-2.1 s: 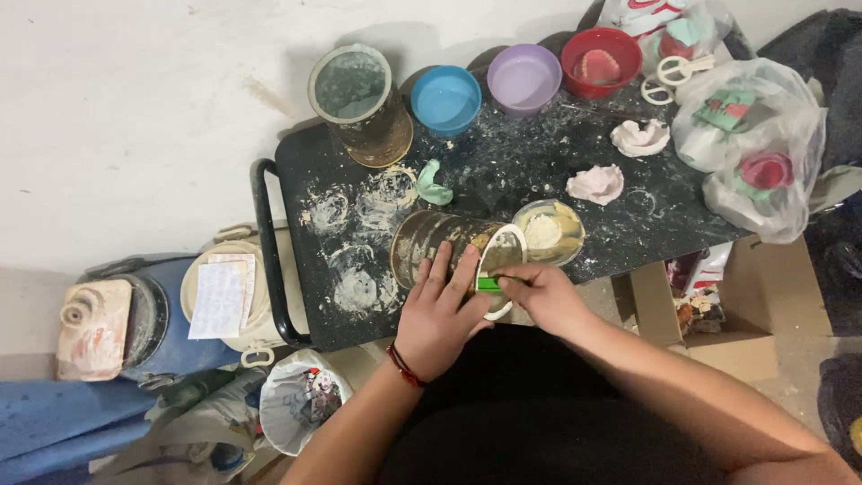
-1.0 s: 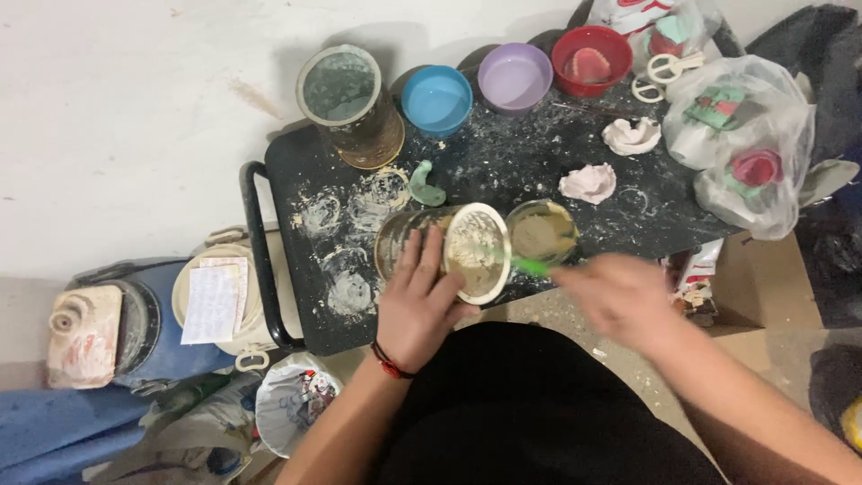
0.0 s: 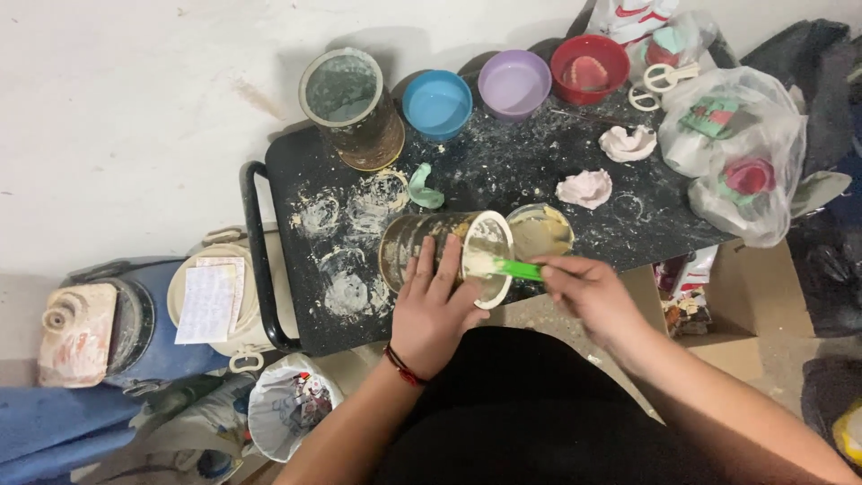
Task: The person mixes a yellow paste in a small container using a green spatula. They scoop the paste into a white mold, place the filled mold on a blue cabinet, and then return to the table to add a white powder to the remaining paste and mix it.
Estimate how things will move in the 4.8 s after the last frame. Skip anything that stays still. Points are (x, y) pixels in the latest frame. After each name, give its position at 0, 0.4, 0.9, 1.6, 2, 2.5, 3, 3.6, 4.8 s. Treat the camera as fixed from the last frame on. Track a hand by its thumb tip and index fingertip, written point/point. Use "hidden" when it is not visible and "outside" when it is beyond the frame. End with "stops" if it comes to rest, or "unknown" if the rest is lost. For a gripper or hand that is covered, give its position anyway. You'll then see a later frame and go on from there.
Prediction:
green spatula: (509, 268) (561, 241) (535, 257) (497, 281) (588, 245) (478, 268) (484, 296) (580, 244) (493, 287)
left hand: (495, 306)/(474, 282) (472, 296)/(449, 269) (495, 321)/(474, 298) (494, 317)/(480, 296) (481, 302)/(459, 276) (494, 316)/(476, 293) (493, 300)/(483, 311) (474, 297)/(451, 275) (508, 312)/(485, 303)
right hand: (545, 273)/(533, 258) (604, 276)/(588, 258) (491, 261)/(484, 257) (522, 282)/(509, 273) (610, 264)/(605, 244) (509, 279)/(492, 275) (492, 294)/(482, 287) (612, 265)/(608, 244) (516, 286)/(503, 274)

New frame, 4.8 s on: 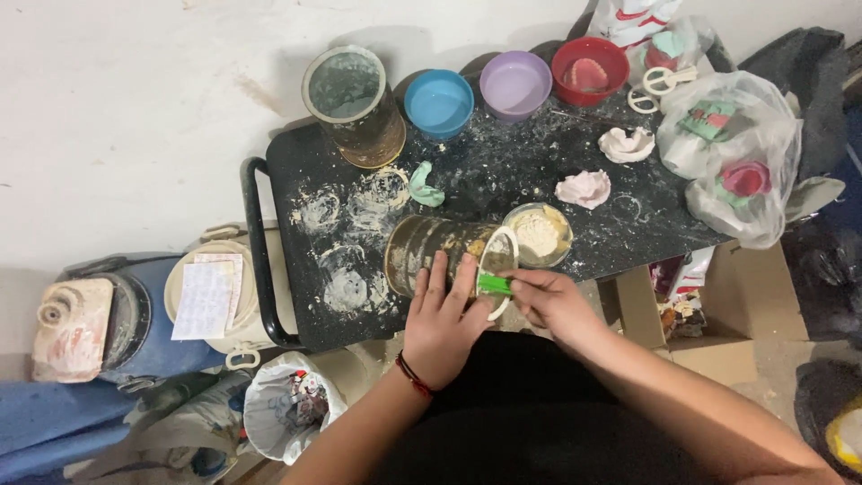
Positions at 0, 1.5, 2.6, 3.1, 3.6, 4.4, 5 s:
brown powder tin with cream rim: (450, 259) (273, 143) stops
green spatula: (493, 284) (539, 266) (508, 274) stops
small clear mixing cup: (536, 236) (511, 236) (499, 240) stops
purple plastic bowl: (515, 85) (515, 85) (522, 93) (559, 187) (561, 207) (559, 208) (555, 202)
left hand: (509, 308)/(485, 299) (282, 159)/(252, 156) (469, 242)/(467, 226) (463, 249)/(460, 232) (463, 271)/(461, 247) stops
right hand: (515, 284)/(503, 272) (547, 244)/(540, 245) (534, 130)/(546, 126) (574, 235)/(596, 224) (578, 252)/(601, 245) (584, 250)/(606, 247) (578, 245)/(600, 242)

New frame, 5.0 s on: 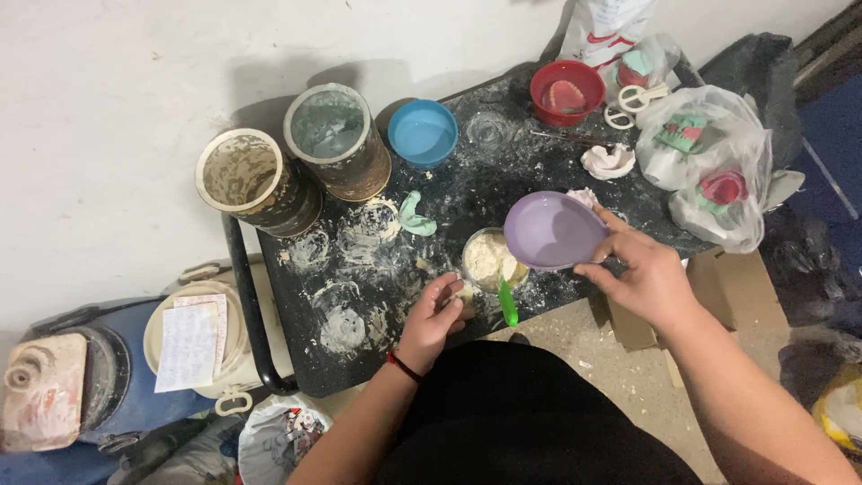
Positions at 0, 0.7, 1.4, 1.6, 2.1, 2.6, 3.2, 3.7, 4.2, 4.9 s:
green spatula: (506, 296) (506, 296) (525, 270) (529, 257) (513, 262) (516, 258) (514, 248) (514, 246) (510, 246) (531, 246)
purple plastic bowl: (552, 230) (498, 115) stops
left hand: (458, 298)/(451, 275) (421, 313)/(418, 294) (495, 294)/(464, 228) (503, 301)/(473, 226) (506, 298)/(476, 229) (505, 293)/(479, 228) (500, 276)/(483, 234) (506, 288)/(478, 226) (509, 293)/(479, 226) (501, 290)/(477, 226)
right hand: (576, 268)/(597, 263) (502, 144)/(514, 146) (513, 282)/(511, 268) (525, 263)/(515, 250) (501, 272)/(485, 266) (501, 273)/(492, 264) (493, 262)/(482, 254) (501, 256)/(489, 251) (498, 256)/(488, 252) (518, 255)/(504, 252)

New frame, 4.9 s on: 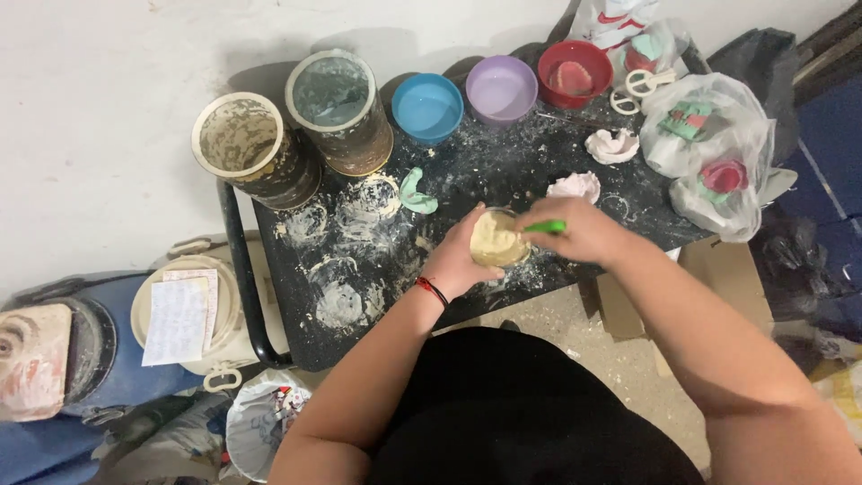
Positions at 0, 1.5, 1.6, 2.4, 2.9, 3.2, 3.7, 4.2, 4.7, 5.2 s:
green spatula: (536, 228) (493, 222) (501, 217) (496, 258) (543, 267) (572, 272) (574, 310) (537, 301) (531, 282) (525, 263)
small clear mixing cup: (498, 238) (516, 251) (508, 250) (490, 246) (518, 249) (538, 269) (538, 299) (516, 283) (497, 261) (498, 263)
left hand: (505, 271)/(482, 206) (491, 221)/(509, 205) (483, 224)/(504, 207) (460, 221)/(477, 201) (485, 230)/(504, 221) (495, 256)/(521, 245) (499, 287)/(520, 268) (481, 263)/(502, 249) (458, 242)/(485, 229) (457, 243)/(485, 231)
right hand: (524, 236)/(510, 232) (516, 213)/(514, 212) (540, 205)/(545, 207) (520, 268)/(534, 280) (557, 269)/(570, 286) (599, 270)/(613, 282) (614, 317)/(630, 329) (558, 299)/(572, 314) (532, 266)/(542, 271) (547, 254)/(552, 262)

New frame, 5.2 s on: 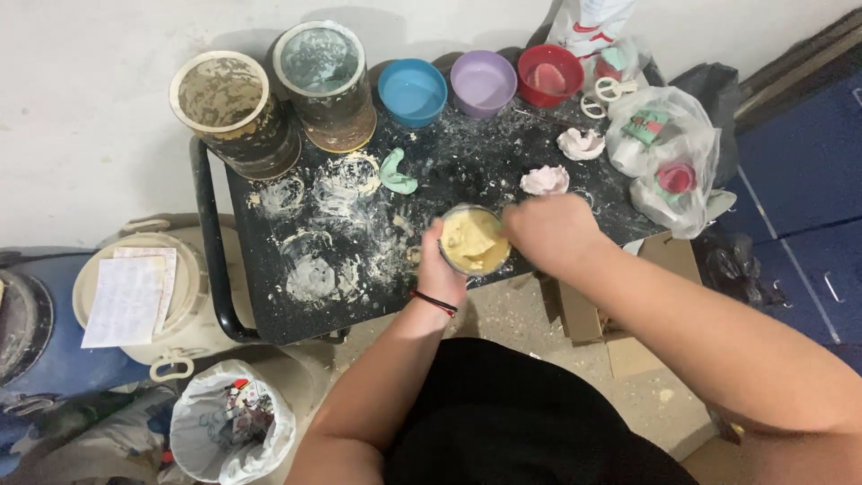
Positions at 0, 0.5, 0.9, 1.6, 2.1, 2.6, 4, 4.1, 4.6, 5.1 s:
green spatula: (501, 234) (537, 227) (569, 221) (571, 232) (592, 225) (558, 222) (555, 234) (566, 217) (562, 218) hidden
small clear mixing cup: (474, 240) (487, 230) (525, 232) (530, 234) (529, 236) (569, 241) (536, 234) stops
left hand: (436, 216)/(462, 210) (452, 209)/(472, 205) (487, 209)/(514, 208) (495, 212)/(520, 202) (494, 209)/(518, 198) (549, 247)/(549, 213) (506, 217)/(521, 206) (508, 218)/(532, 205) (510, 213)/(526, 203) (509, 214)/(525, 207)
right hand: (522, 226)/(526, 233) (540, 245)/(542, 256) (589, 223)/(587, 216) (601, 238)/(593, 232) (612, 226)/(606, 217) (582, 202)/(578, 200) (586, 233)/(594, 248) (608, 222)/(614, 238) (590, 221)/(598, 234) (587, 232)/(592, 246)

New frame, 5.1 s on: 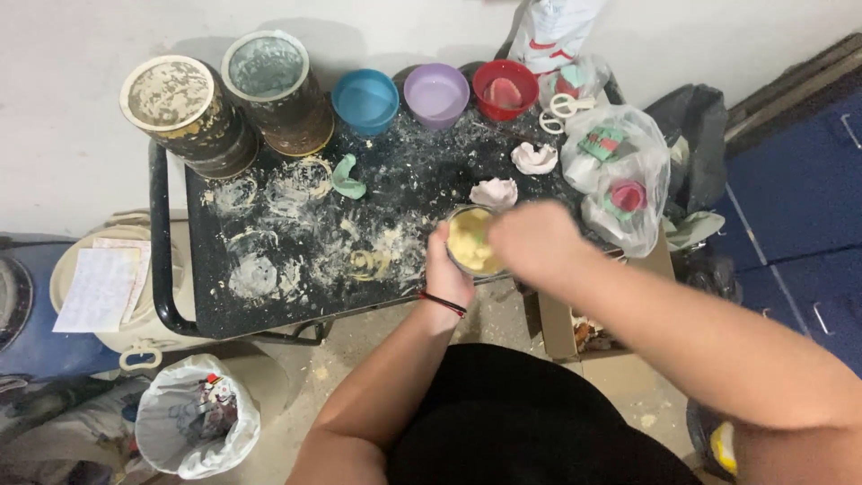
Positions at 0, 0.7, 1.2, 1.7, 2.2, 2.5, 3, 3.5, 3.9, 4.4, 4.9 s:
green spatula: hidden hidden (454, 244) (372, 277) (365, 289) (354, 305) (476, 245) (535, 240) (594, 249) (633, 259) (651, 211)
small clear mixing cup: (475, 241) (465, 245) (435, 245) (346, 292) (311, 355) (337, 328) (396, 273) (471, 248) (477, 253) (477, 253) hidden
white dental mold: (535, 159) (535, 159) (535, 159) (535, 159) (535, 159) (535, 159) (535, 159) (535, 159) (535, 159) (542, 164) (587, 234)
left hand: (442, 220)/(465, 215) (432, 225)/(453, 218) (396, 235)/(418, 227) (298, 306)/(312, 290) (253, 392)/(279, 357) (280, 351)/(302, 317) (349, 279)/(362, 262) (450, 271)/(438, 235) (517, 192)/(511, 151) (537, 181)/(536, 151) (573, 214)/(596, 209)
right hand: (508, 241)/(514, 255) (508, 257)/(515, 269) (486, 240)/(492, 254) (402, 262)/(378, 258) (398, 264)/(372, 278) (375, 288)/(417, 294) (496, 285)/(480, 276) (539, 251)/(514, 255) (590, 261)/(570, 245) (621, 278)/(604, 266) (598, 237)/(617, 238)

